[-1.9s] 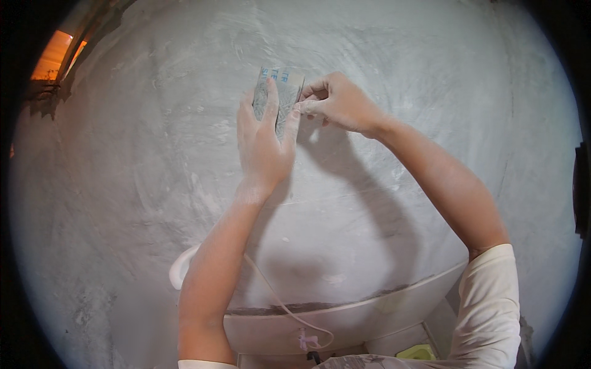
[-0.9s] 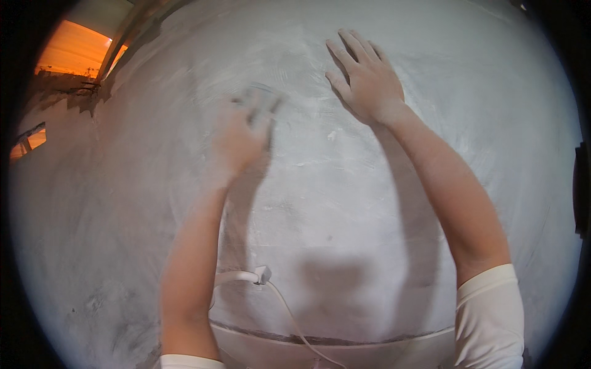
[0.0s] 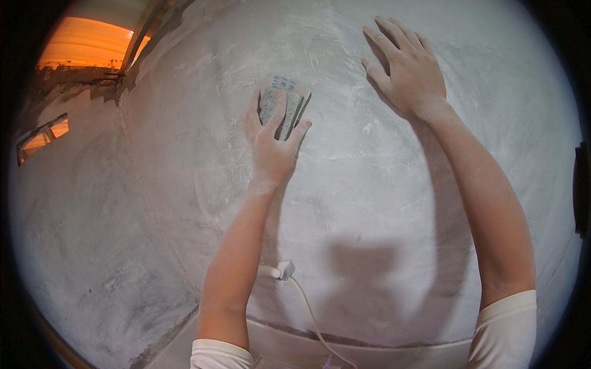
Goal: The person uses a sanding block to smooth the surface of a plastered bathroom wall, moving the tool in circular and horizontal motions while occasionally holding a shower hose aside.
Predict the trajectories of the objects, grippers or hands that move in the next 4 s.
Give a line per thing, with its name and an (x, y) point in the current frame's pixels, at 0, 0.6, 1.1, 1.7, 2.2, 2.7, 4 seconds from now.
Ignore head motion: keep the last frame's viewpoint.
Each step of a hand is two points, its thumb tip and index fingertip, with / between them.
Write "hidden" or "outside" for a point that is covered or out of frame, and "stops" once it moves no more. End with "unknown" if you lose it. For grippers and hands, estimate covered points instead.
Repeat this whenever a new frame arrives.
sanding block wrapped in sandpaper: (283, 107) (318, 111) (255, 68) (348, 117) (341, 89) (271, 63) (274, 120)
left hand: (302, 121)/(284, 94) (323, 137)/(320, 111) (281, 80)/(269, 66) (348, 132)/(349, 107) (353, 103)/(345, 79) (312, 80)/(301, 66) (287, 128)/(277, 108)
right hand: (372, 57)/(369, 26) (375, 60)/(374, 30) (355, 31)/outside (364, 38)/(368, 5) (370, 35)/(373, 1) (365, 36)/(371, 6) (383, 54)/(378, 21)

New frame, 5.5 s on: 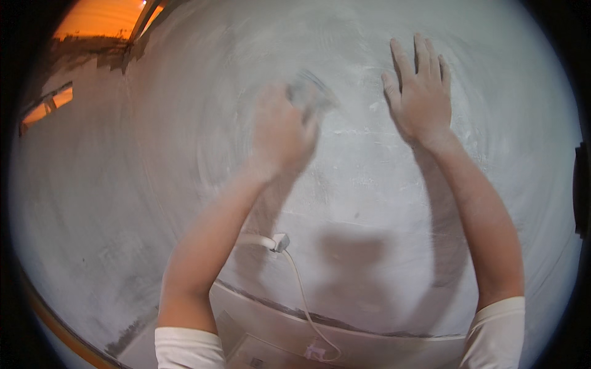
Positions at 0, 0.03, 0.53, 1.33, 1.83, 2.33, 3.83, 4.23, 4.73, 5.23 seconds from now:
sanding block wrapped in sandpaper: (309, 95) (288, 88) (305, 99) (334, 117) (272, 94) (259, 94) (307, 124) (307, 147) (363, 219) (388, 310)
left hand: (324, 116)/(324, 98) (312, 109)/(308, 95) (313, 114)/(305, 91) (328, 126)/(322, 108) (298, 105)/(295, 87) (279, 98)/(264, 89) (310, 142)/(313, 121) (323, 177)/(333, 156) (366, 231)/(368, 211) (371, 301)/(378, 313)

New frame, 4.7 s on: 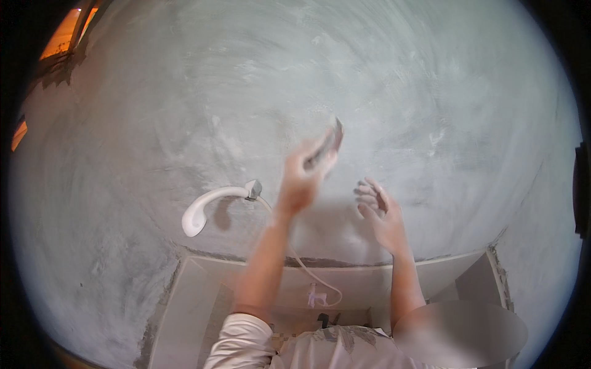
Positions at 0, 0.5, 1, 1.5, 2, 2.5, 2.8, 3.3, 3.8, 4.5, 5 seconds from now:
sanding block wrapped in sandpaper: (324, 148) (372, 236) (399, 218) (386, 200) (385, 204) (398, 198) (397, 196) (379, 197) (413, 192) (377, 198) (371, 197)
white shower hose: (299, 261) (299, 261) (299, 261) (299, 261) (299, 261) (299, 261) (299, 261) (299, 261) (290, 231) (282, 245) (281, 250)
left hand: (330, 159)/(328, 140) (353, 230)/(363, 241) (329, 233)/(332, 237) (305, 231)/(309, 234) (376, 206)/(377, 205) (364, 193)/(362, 194) (345, 209)/(345, 210) (343, 214)/(342, 211) (292, 224)/(282, 215) (284, 244)/(288, 249) (284, 250)/(291, 252)
right hand: (357, 208)/(366, 178) (370, 232)/(356, 225) (394, 209)/(392, 206) (378, 205)/(397, 185) (383, 202)/(390, 201) (392, 193)/(395, 195) (390, 192)/(400, 186) (383, 195)/(389, 189) (402, 191)/(409, 185) (371, 195)/(379, 188) (365, 196)/(372, 189)

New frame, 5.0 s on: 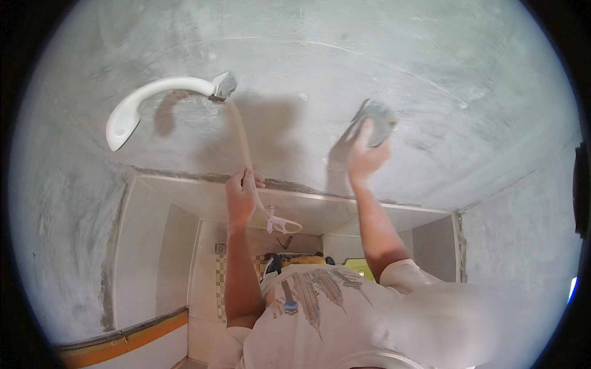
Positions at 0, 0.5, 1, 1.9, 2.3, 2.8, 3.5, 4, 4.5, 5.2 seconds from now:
sanding block wrapped in sandpaper: (374, 124) (388, 119) (370, 120) (282, 149) (282, 159) (298, 146) (291, 161) (362, 128) (416, 126) (344, 118)
white shower hose: (250, 173) (251, 174) (250, 179) (222, 193) (211, 197) (208, 199) (237, 185) (230, 187) (242, 151) (238, 158)
left hand: (250, 170)/(257, 173) (252, 174)/(256, 179) (254, 177)/(259, 183) (225, 191)/(228, 190) (212, 198)/(214, 199) (213, 197)/(215, 200) (240, 185)/(239, 188) (236, 185)/(236, 187) (241, 146)/(244, 144) (240, 157)/(244, 161)
right hand: (368, 120)/(375, 114) (380, 116)/(385, 110) (358, 119)/(363, 115) (280, 148)/(292, 139) (282, 152)/(294, 145) (298, 144)/(310, 136) (288, 159)/(300, 157) (361, 126)/(369, 123) (415, 122)/(416, 122) (341, 116)/(352, 119)

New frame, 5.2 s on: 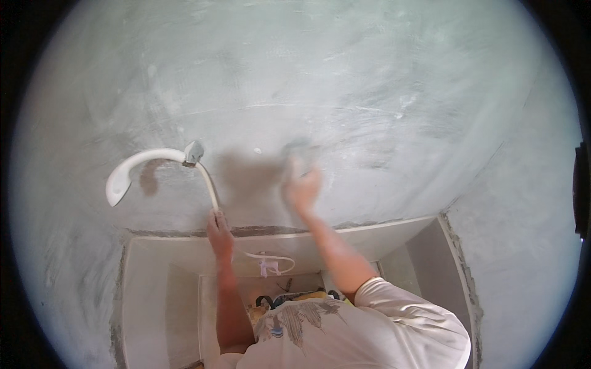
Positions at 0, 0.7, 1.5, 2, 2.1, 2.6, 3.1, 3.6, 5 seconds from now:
sanding block wrapped in sandpaper: (298, 160) (250, 179) (276, 144) (282, 149) (264, 167) (278, 148) (255, 167) (321, 150) (279, 184)
right hand: (294, 158)/(307, 158) (250, 181)/(264, 180) (266, 156)/(282, 142) (271, 156)/(284, 151) (258, 174)/(270, 167) (269, 158)/(277, 161) (255, 174)/(264, 175) (309, 156)/(320, 147) (281, 185)/(288, 184)

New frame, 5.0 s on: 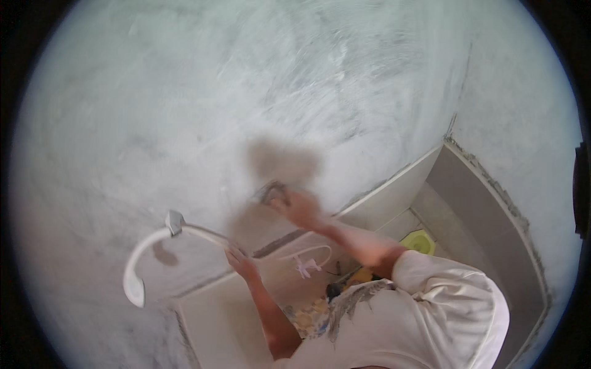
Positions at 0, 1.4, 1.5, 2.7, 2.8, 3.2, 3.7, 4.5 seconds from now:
sanding block wrapped in sandpaper: (274, 195) (328, 157) (311, 166) (296, 184) (295, 186) (305, 164) (349, 125) (304, 171)
white shower hose: (231, 245) (244, 231) (242, 233) (238, 244) (238, 241) (244, 242) (242, 237) (237, 247)
left hand: (230, 243)/(239, 247) (242, 230)/(246, 228) (240, 230)/(248, 227) (240, 242)/(245, 242) (240, 238)/(247, 240) (245, 236)/(253, 239) (244, 232)/(250, 233) (242, 245)/(248, 245)
right hand: (276, 196)/(284, 189) (319, 159)/(326, 160) (306, 171)/(317, 168) (294, 181)/(304, 180) (289, 191)/(301, 185) (301, 167)/(318, 150) (352, 120)/(358, 124) (305, 176)/(313, 168)

